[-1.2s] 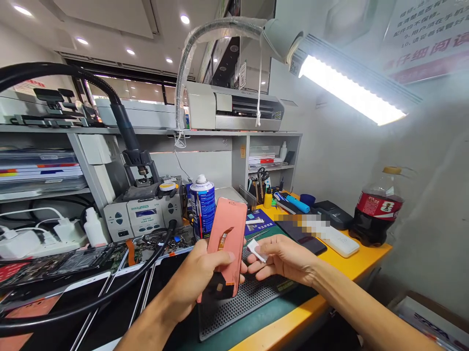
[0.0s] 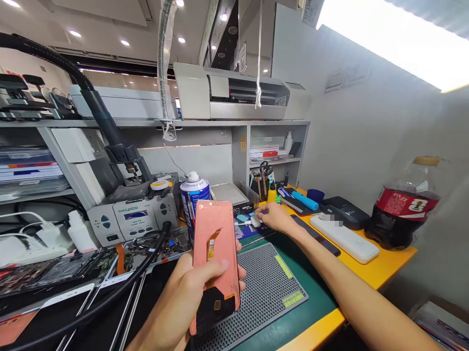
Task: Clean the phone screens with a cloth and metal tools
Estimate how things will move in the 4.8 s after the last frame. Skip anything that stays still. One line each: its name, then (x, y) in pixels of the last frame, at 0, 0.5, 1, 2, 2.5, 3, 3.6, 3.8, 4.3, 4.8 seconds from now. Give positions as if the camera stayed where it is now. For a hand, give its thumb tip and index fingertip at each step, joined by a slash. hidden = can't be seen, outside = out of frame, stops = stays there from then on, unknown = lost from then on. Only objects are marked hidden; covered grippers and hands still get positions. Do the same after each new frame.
copper-backed phone screen with yellow flex cable: (215, 263) (217, 264) (195, 249) (187, 248) (187, 250) (186, 250) (188, 254) (190, 255) (193, 256) (194, 255)
left hand: (224, 259)/(225, 253) (227, 258)/(237, 251) (208, 247)/(221, 229) (199, 241)/(211, 227) (197, 241)/(212, 228) (156, 228)/(208, 223) (150, 230)/(211, 229) (153, 232)/(213, 231) (157, 235)/(215, 233) (154, 227)/(211, 221)
right hand: (255, 217)/(255, 214) (254, 213)/(254, 210) (250, 282)/(236, 287) (212, 265)/(218, 306) (214, 262)/(217, 312) (209, 273)/(218, 316) (194, 299)/(220, 314) (189, 306)/(223, 313) (187, 309)/(221, 328) (203, 285)/(223, 322)

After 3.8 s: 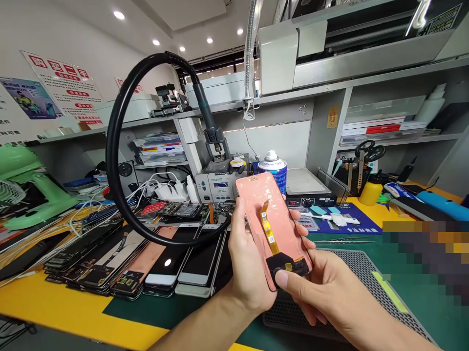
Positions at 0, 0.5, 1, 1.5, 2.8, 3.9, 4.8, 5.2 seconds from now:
copper-backed phone screen with yellow flex cable: (273, 229) (275, 231) (277, 230) (269, 230) (321, 251) outside (222, 255) (236, 229)
left hand: (242, 199)/(299, 213) (245, 202)/(301, 216) (243, 195)/(296, 202) (235, 195)/(289, 201) (257, 194)/(264, 220) outside/(361, 348) (236, 268)/(233, 246) (238, 250)/(232, 235)
right hand: (272, 273)/(302, 297) (269, 274)/(301, 309) (285, 261)/(303, 305) (274, 282)/(275, 244) (394, 302)/(282, 277) outside/(343, 311) (404, 345)/(337, 290) outside/(349, 325)

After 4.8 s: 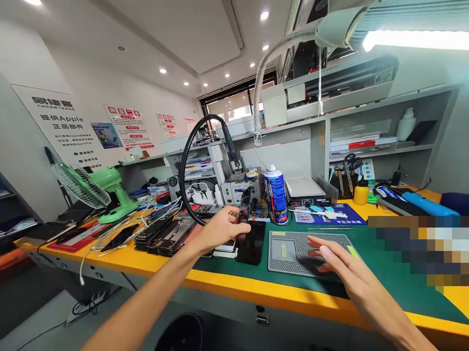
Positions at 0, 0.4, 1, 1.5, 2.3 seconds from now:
copper-backed phone screen with yellow flex cable: (243, 218) (251, 214) (254, 226) (256, 236) (256, 238)
right hand: (322, 246)/(306, 239) (325, 264)/(313, 258) stops

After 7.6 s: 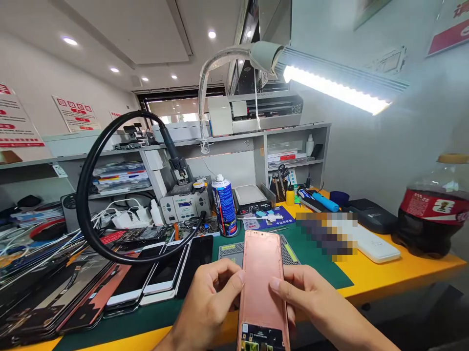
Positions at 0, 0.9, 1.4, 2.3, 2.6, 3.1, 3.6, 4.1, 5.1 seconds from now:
small white cloth: (273, 218) (273, 218) (272, 217) (270, 217) (268, 211) (259, 209) (259, 221) (257, 225) (261, 225)
copper-backed phone screen with black circuit strip: (263, 292) (241, 236) (240, 240) (237, 239) (232, 243) (237, 250) (238, 243) stops
left hand: (250, 269)/(250, 288) (238, 216)/(256, 226) (232, 215)/(256, 226) (228, 215)/(254, 231) (225, 214)/(247, 225) (240, 221)/(246, 228) (235, 219)/(236, 214) (240, 223)/(238, 216) (241, 228)/(236, 219)
right hand: (268, 275)/(270, 304) (273, 208)/(274, 204) (272, 218)/(273, 214) (269, 216)/(270, 214) (264, 208)/(266, 212) (257, 205)/(261, 212) (254, 215)/(256, 221) (251, 215)/(257, 220) (254, 211)/(259, 218)

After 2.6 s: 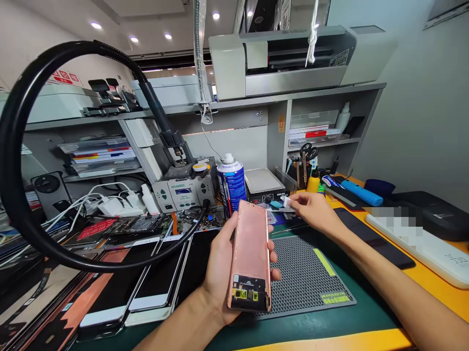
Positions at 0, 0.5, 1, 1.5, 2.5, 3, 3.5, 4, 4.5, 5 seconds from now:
small white cloth: (289, 203) (284, 203) (282, 219) (281, 225) (286, 226) (289, 204) (291, 211) stops
copper-backed phone screen with black circuit strip: (251, 256) (257, 266) (259, 257) (262, 256) (262, 257) (262, 257) (239, 263) (259, 267) (244, 221) (209, 248)
left hand: (239, 212)/(272, 229) (261, 223)/(267, 231) (254, 221)/(253, 211) (263, 227)/(257, 214) (264, 237)/(253, 218) (267, 232)/(260, 216) (256, 230)/(261, 251) (256, 223)/(297, 266) (269, 252)/(274, 224) unknown
right hand: (285, 200)/(287, 204) (285, 200)/(288, 209) (280, 215)/(282, 222) (278, 216)/(286, 223) (284, 211)/(292, 221) (291, 195)/(290, 199) (287, 200)/(287, 211) (281, 231)/(289, 235) (285, 223)/(285, 227) (259, 246)/(268, 252)

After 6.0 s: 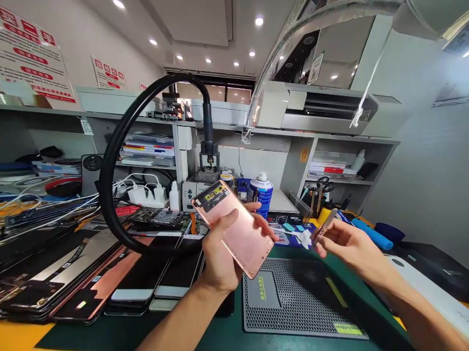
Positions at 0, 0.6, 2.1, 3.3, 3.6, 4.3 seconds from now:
copper-backed phone screen with black circuit strip: (234, 228) (235, 230) (220, 224) (243, 230) stops
metal tweezers: (323, 228) (300, 258) (289, 273) (262, 291) (259, 291) (258, 292)
left hand: (235, 212)/(259, 208) (226, 208)/(253, 205) (212, 203)/(238, 201) (238, 212)/(265, 214) stops
right hand: (315, 238)/(315, 242) (295, 253)/(293, 254) (309, 258)/(290, 267) (262, 283)/(271, 324) (260, 285)/(269, 327) (260, 288)/(273, 326)

